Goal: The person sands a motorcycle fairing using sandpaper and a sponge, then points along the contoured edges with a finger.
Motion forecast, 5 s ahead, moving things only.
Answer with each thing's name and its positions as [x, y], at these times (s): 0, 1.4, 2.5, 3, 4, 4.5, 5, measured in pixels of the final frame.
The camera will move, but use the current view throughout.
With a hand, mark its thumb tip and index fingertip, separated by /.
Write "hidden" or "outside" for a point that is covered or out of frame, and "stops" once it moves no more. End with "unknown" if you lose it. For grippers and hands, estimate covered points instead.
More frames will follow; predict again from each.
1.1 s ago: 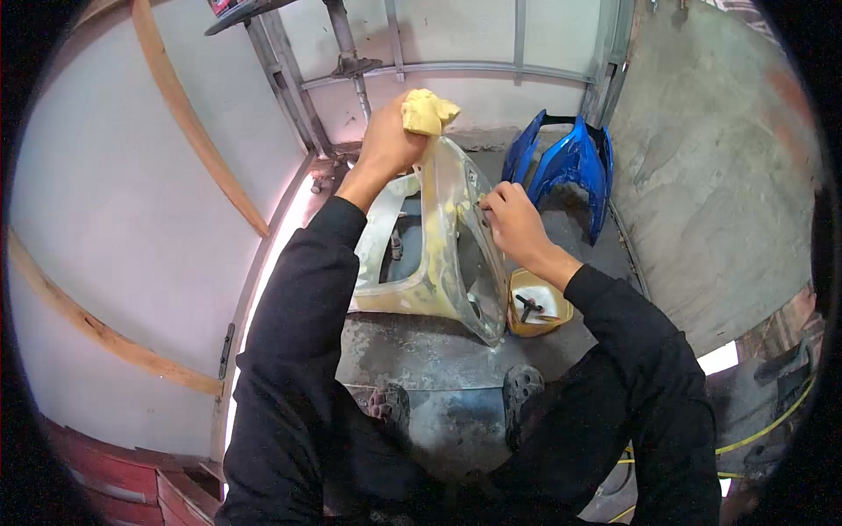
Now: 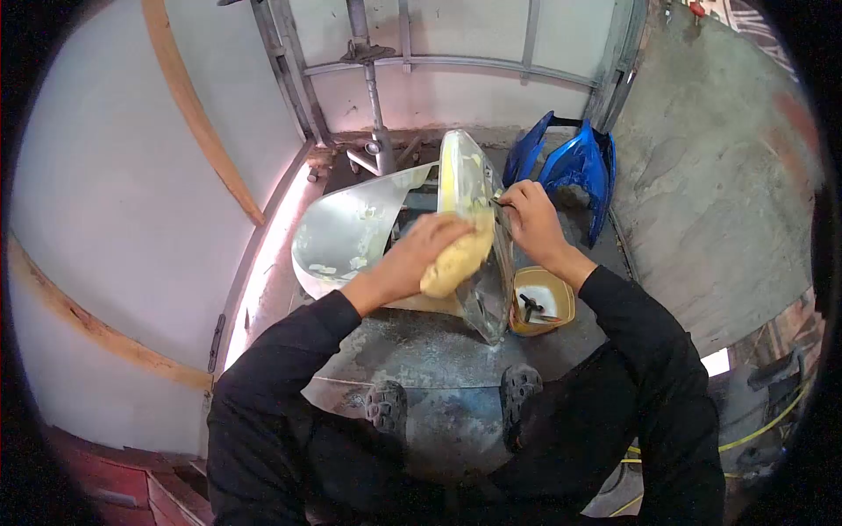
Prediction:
yellow sponge: [455, 260] [362, 246] [376, 250] [383, 254] [415, 275] stops
small piece of sandpaper: [497, 199] hidden hidden hidden [454, 272] [453, 242] [447, 247]
left hand: [450, 269]/[471, 224] [351, 253]/[374, 224] [360, 258]/[385, 229] [370, 265]/[396, 229] [409, 303]/[427, 257] stops
right hand: [511, 210]/[505, 201] [490, 216]/[441, 191] [497, 240]/[444, 229] [495, 268]/[446, 269] [476, 283]/[457, 269] [475, 268]/[454, 254] [469, 262]/[451, 248]

